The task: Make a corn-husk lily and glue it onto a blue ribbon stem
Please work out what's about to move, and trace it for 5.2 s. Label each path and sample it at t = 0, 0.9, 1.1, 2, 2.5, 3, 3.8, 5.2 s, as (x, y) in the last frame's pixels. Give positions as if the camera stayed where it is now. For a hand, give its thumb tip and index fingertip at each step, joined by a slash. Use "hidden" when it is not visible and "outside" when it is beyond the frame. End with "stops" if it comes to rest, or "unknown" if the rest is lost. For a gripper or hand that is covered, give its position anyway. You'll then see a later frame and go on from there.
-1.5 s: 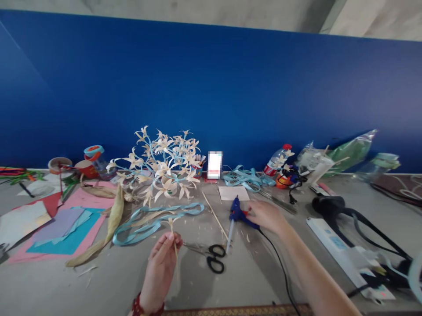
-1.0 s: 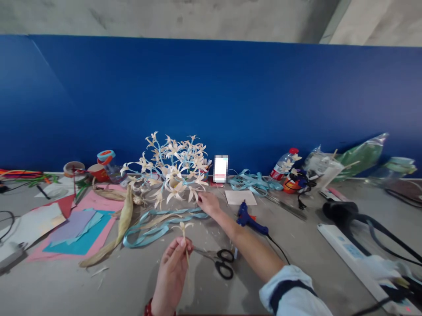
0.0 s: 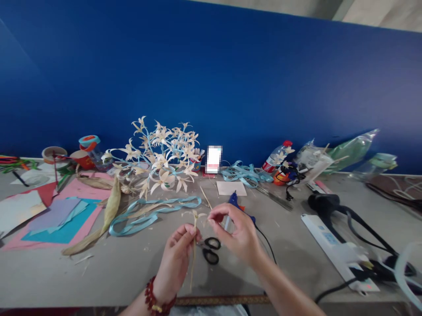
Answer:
corn-husk lily with thin stalk: (195, 218) (196, 222) (197, 223) (194, 222) (198, 235) (199, 235) (199, 236) (190, 226)
corn-husk petal: (207, 220) (201, 222) (202, 223) (199, 225) (207, 242) (208, 242) (207, 244) (197, 228)
left hand: (194, 228)/(196, 237) (194, 231)/(195, 239) (195, 232)/(196, 240) (194, 233)/(195, 237) (197, 238)/(200, 247) (197, 239)/(199, 249) (196, 241)/(199, 248) (189, 233)/(189, 234)
right hand: (214, 219)/(211, 218) (207, 225)/(199, 225) (207, 224)/(198, 226) (208, 226)/(203, 216) (209, 240)/(206, 239) (207, 241)/(204, 239) (205, 239)/(203, 243) (226, 227)/(229, 233)

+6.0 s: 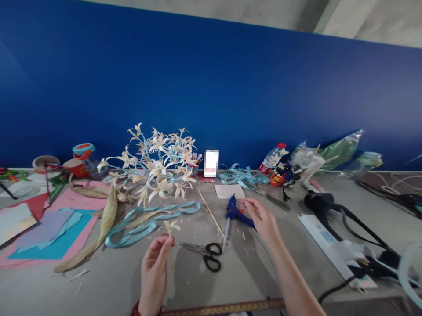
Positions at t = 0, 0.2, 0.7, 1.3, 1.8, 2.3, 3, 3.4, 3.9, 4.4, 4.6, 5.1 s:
corn-husk lily with thin stalk: (170, 229) (178, 228) (189, 225) (195, 225) (196, 225) (196, 225) (195, 225) (194, 224) (176, 224) (168, 227) (176, 226) (176, 230)
blue hot glue gun: (233, 209) (233, 210) (255, 201) (232, 258) (229, 255) (228, 256) (227, 260) (227, 258) (240, 217) (237, 208) stops
left hand: (170, 241)/(170, 240) (176, 240)/(176, 239) (188, 236)/(188, 238) (195, 234)/(194, 238) (195, 235)/(195, 239) (194, 235)/(194, 239) (195, 234)/(195, 240) (194, 235)/(195, 239) (176, 236)/(176, 238) (168, 240)/(168, 240) (175, 239)/(175, 239) (175, 242)/(176, 243)
right hand: (243, 207)/(241, 204) (240, 221)/(239, 211) (252, 211)/(245, 207) (231, 266)/(225, 259) (229, 263)/(223, 260) (229, 264)/(223, 259) (228, 266)/(222, 261) (226, 265)/(221, 261) (242, 227)/(242, 221) (243, 213)/(244, 209) (209, 201)/(206, 201) (189, 195)/(191, 197)

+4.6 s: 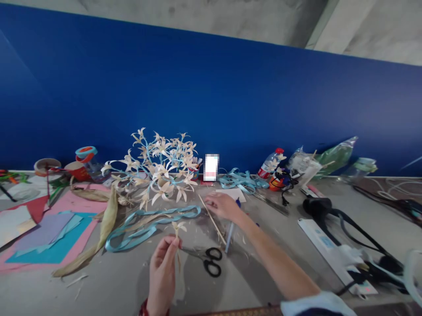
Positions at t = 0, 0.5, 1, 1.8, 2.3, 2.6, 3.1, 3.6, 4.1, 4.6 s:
corn-husk lily with thin stalk: (177, 229) (177, 233) (200, 226) (203, 230) (203, 228) (202, 227) (200, 226) (199, 227) (199, 229) (201, 230)
corn-husk petal: hidden (194, 199) (210, 233) (208, 243) (211, 242) (209, 237) (207, 235) (214, 236) (205, 234) (205, 234)
left hand: (177, 242)/(177, 243) (176, 245)/(177, 247) (199, 235)/(199, 236) (202, 239)/(200, 241) (203, 237)/(201, 241) (201, 236)/(201, 240) (199, 236)/(199, 239) (198, 237)/(199, 242) (200, 239)/(200, 246) (200, 240)/(200, 246)
right hand: (209, 205)/(207, 205) (190, 198)/(192, 201) (210, 231)/(215, 233) (210, 246)/(204, 240) (210, 242)/(207, 240) (209, 238)/(208, 238) (209, 235)/(208, 238) (217, 238)/(214, 238) (211, 235)/(207, 234) (211, 235)/(207, 236)

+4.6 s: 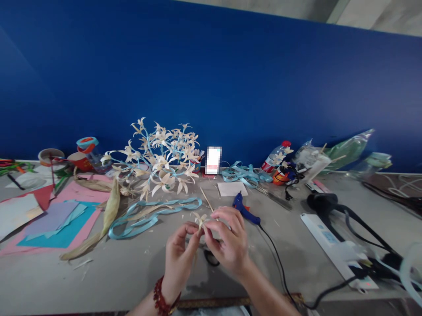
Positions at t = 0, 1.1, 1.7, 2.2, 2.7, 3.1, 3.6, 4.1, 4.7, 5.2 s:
corn-husk lily with thin stalk: (200, 222) (195, 224) (195, 226) (198, 225) (200, 225) (200, 227) (196, 234) (192, 243) (178, 251) (188, 244)
left hand: (200, 232)/(200, 237) (194, 233)/(195, 238) (194, 234)/(193, 241) (196, 234)/(195, 241) (197, 233)/(197, 240) (198, 234)/(198, 239) (192, 237)/(196, 238) (185, 245)/(191, 246) (175, 256)/(177, 257) (187, 256)/(187, 255)
right hand: (211, 227)/(206, 228) (204, 227)/(202, 217) (203, 227)/(203, 213) (203, 228)/(202, 213) (205, 229)/(201, 214) (203, 229)/(201, 214) (218, 226)/(213, 229) (244, 224)/(243, 228) (255, 213)/(252, 215) (191, 251)/(190, 257)

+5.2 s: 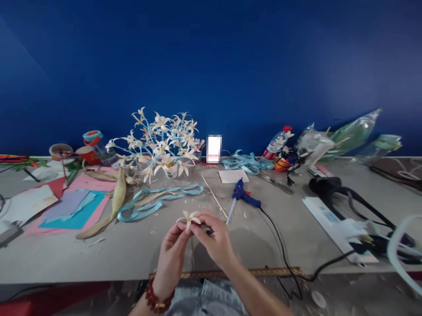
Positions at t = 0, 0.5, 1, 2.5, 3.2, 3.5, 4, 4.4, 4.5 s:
corn-husk lily with thin stalk: (189, 219) (180, 216) (185, 219) (193, 212) (193, 223) (196, 220) (193, 213) stops
left hand: (189, 229)/(188, 229) (182, 225)/(182, 227) (186, 229)/(186, 225) (189, 220)/(190, 220) (194, 226)/(195, 232) (196, 226)/(197, 228) (194, 221)/(197, 218) (195, 222)/(196, 223) (194, 222)/(196, 222)
right hand: (192, 224)/(191, 229) (269, 211)/(269, 224) (188, 226)/(187, 229) (191, 228)/(187, 225) (196, 234)/(195, 231) (197, 232)/(197, 229) (197, 229)/(197, 230) stops

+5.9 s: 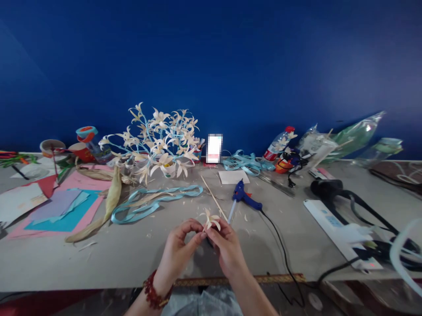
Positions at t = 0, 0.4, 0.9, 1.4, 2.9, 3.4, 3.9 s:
corn-husk lily with thin stalk: (210, 221) (199, 220) (189, 216) stops
blue hot glue gun: (239, 192) (239, 192) (240, 192) (262, 179) (218, 233) stops
left hand: (204, 230)/(205, 234) (198, 232)/(202, 233) (192, 229)/(195, 235) (190, 226)/(191, 227) (193, 224)/(195, 231) stops
right hand: (207, 227)/(208, 226) (203, 231)/(202, 229) (249, 202)/(245, 192) (257, 182)/(253, 185) (214, 237)/(217, 241) (214, 237)/(218, 243) (216, 238)/(220, 245)

